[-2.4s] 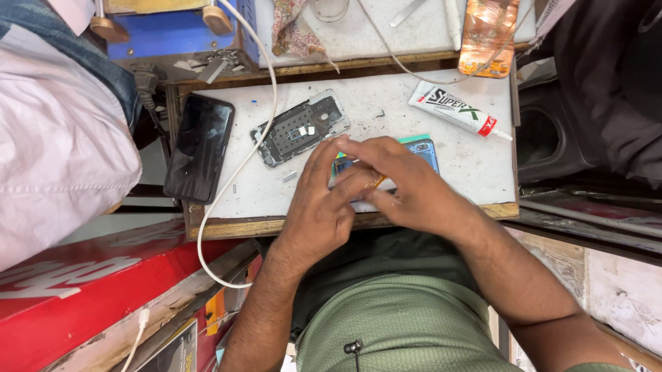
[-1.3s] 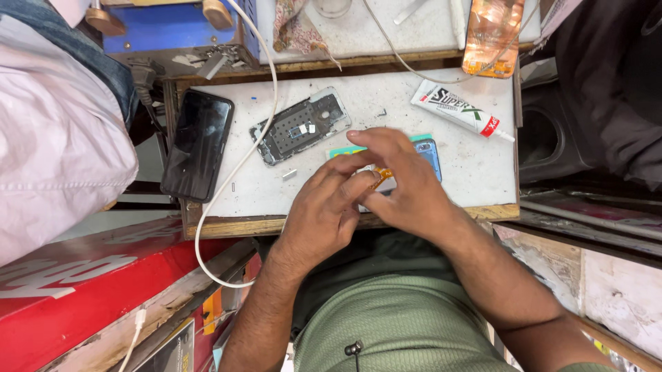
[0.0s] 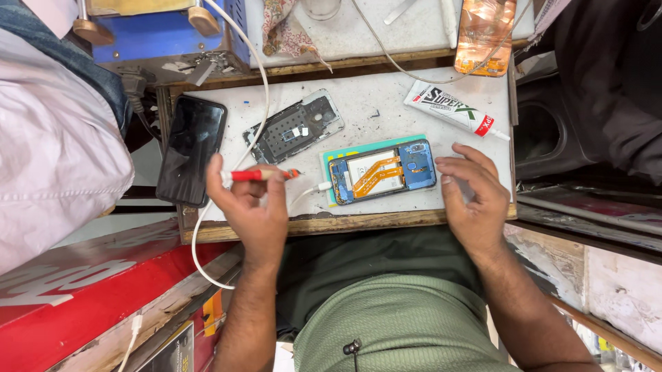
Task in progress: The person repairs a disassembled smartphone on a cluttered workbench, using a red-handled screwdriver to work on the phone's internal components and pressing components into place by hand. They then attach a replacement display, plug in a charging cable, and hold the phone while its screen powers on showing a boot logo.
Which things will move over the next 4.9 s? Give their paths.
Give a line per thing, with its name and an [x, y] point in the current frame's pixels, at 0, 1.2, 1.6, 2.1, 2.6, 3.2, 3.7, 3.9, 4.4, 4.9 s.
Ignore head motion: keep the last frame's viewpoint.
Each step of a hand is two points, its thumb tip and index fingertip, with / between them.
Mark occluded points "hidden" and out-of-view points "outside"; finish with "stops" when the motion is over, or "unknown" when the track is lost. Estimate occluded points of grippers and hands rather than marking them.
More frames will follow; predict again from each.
red-handled screwdriver: [254, 176] [302, 204] [305, 206] hidden hidden hidden hidden hidden hidden hidden
left hand: [277, 176]/[222, 158] [320, 204]/[279, 187] [323, 206]/[285, 193] [336, 196]/[327, 185] [333, 202]/[342, 181] [337, 207]/[347, 186] [337, 201]/[346, 184] [341, 202]/[348, 184] [337, 202]/[341, 188] [333, 202]/[342, 184]
right hand: [445, 176]/[443, 167] [403, 197]/[406, 172] [400, 198]/[407, 172] [389, 197]/[406, 169] [403, 194]/[409, 159] [431, 181]/[429, 166] [427, 182]/[425, 167] [426, 183]/[424, 167] [431, 189]/[426, 172] [426, 190]/[424, 168]

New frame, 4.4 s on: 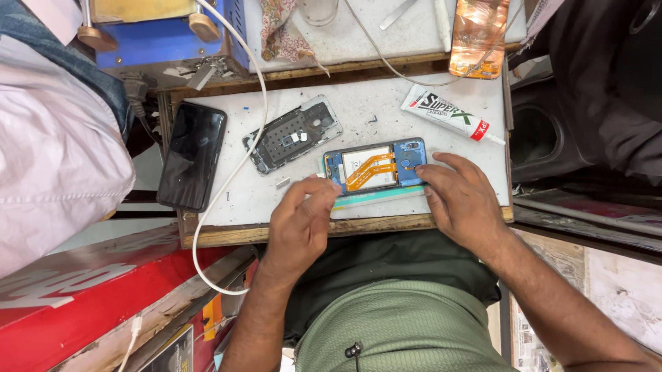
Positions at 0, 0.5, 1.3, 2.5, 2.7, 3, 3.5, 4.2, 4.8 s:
red-handled screwdriver: hidden hidden hidden [364, 160] [370, 160] [372, 161] [370, 163] [429, 192] [415, 180]
left hand: [335, 202]/[338, 188] [331, 202]/[339, 184] [317, 192]/[322, 181] [376, 166]/[347, 132] [379, 168]/[353, 134] [381, 167]/[356, 134] [385, 166]/[354, 135] [424, 195]/[442, 183] [415, 193]/[442, 179]

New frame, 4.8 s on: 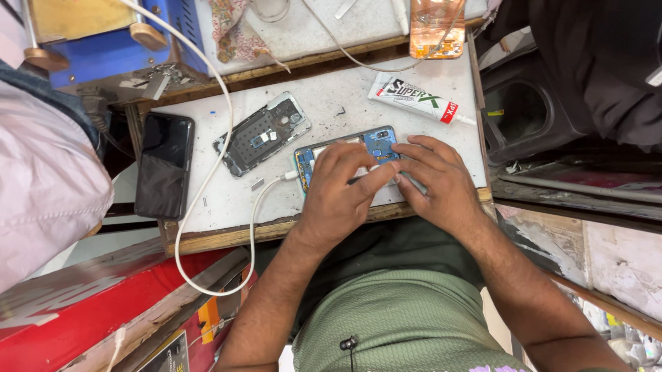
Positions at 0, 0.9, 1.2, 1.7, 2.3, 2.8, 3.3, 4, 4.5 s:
red-handled screwdriver: [372, 170] hidden hidden hidden hidden hidden [383, 171] [201, 150] [215, 156]
left hand: [377, 184]/[397, 167] [371, 185]/[401, 165] [370, 186]/[403, 162] [371, 186]/[403, 162] [370, 184]/[402, 161] [374, 194]/[403, 163] [376, 192]/[401, 167] [223, 149]/[172, 129] [240, 156]/[185, 139]
right hand: [400, 183]/[395, 164] [403, 181]/[411, 137] [389, 179]/[399, 123] [388, 178]/[392, 118] [385, 175]/[385, 120] [393, 176]/[390, 120] [391, 178]/[395, 127] [414, 155]/[417, 147] [409, 157]/[412, 149]

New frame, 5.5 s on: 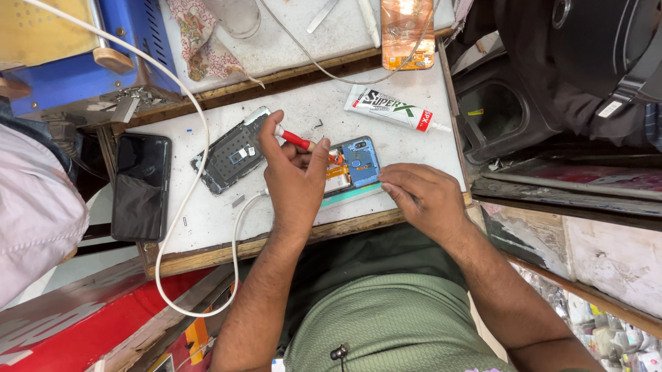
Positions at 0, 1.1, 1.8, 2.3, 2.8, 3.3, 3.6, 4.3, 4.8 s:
left hand: [325, 144]/[281, 115] [327, 142]/[284, 116] [351, 172]/[369, 150] [346, 168]/[361, 141] [347, 167]/[360, 138] [350, 167]/[358, 139] [347, 169]/[353, 143] [352, 165]/[359, 138] [355, 171]/[365, 145]

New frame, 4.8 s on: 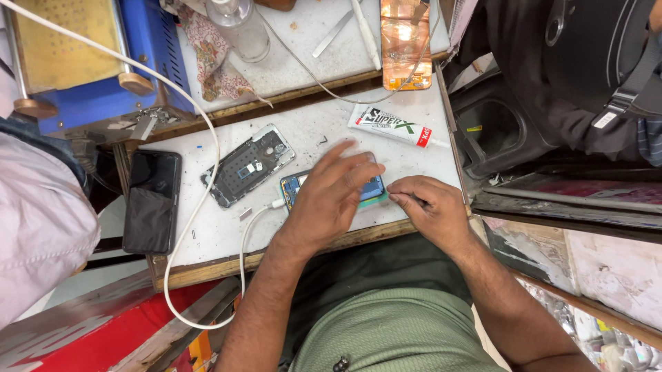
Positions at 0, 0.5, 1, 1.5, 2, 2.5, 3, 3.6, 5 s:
red-handled screwdriver: hidden hidden [370, 187] [377, 191] [354, 144] [363, 144] hidden hidden hidden
left hand: [359, 184]/[368, 160] [361, 176]/[358, 151] [385, 191]/[364, 167] [397, 194]/[393, 177] [369, 146]/[349, 120] [376, 146]/[369, 120] [377, 145]/[399, 113] stops
right hand: [391, 197]/[392, 188] [391, 200]/[394, 190] [394, 200]/[395, 192] [394, 196]/[396, 185] [379, 201]/[379, 175] [380, 200]/[380, 177] [392, 199]/[379, 185] [380, 202]/[380, 188] [379, 203]/[379, 187]

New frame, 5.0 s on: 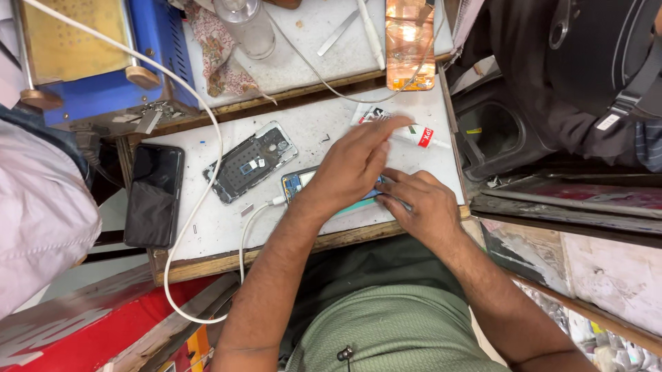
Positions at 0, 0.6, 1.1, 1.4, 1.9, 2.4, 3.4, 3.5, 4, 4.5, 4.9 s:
red-handled screwdriver: hidden hidden hidden [313, 144] [218, 157] [340, 179] [375, 190] [375, 191] [367, 187] [381, 189] hidden
left hand: [385, 143]/[405, 115] [381, 143]/[399, 112] [383, 144]/[402, 111] [322, 146]/[304, 119] [233, 157]/[190, 135] [352, 184]/[320, 155] [390, 195]/[371, 172] [391, 195]/[373, 172] [382, 188]/[363, 169] [389, 195]/[399, 182] [389, 198]/[413, 178]
right hand: [380, 201]/[381, 186] [381, 200]/[382, 188] [380, 202]/[382, 189] [381, 200]/[381, 188] [386, 196]/[383, 186] [392, 199]/[390, 181] [395, 200]/[401, 192] [393, 201]/[400, 192] [387, 201]/[384, 174] [389, 200]/[386, 178] [392, 204]/[389, 177]

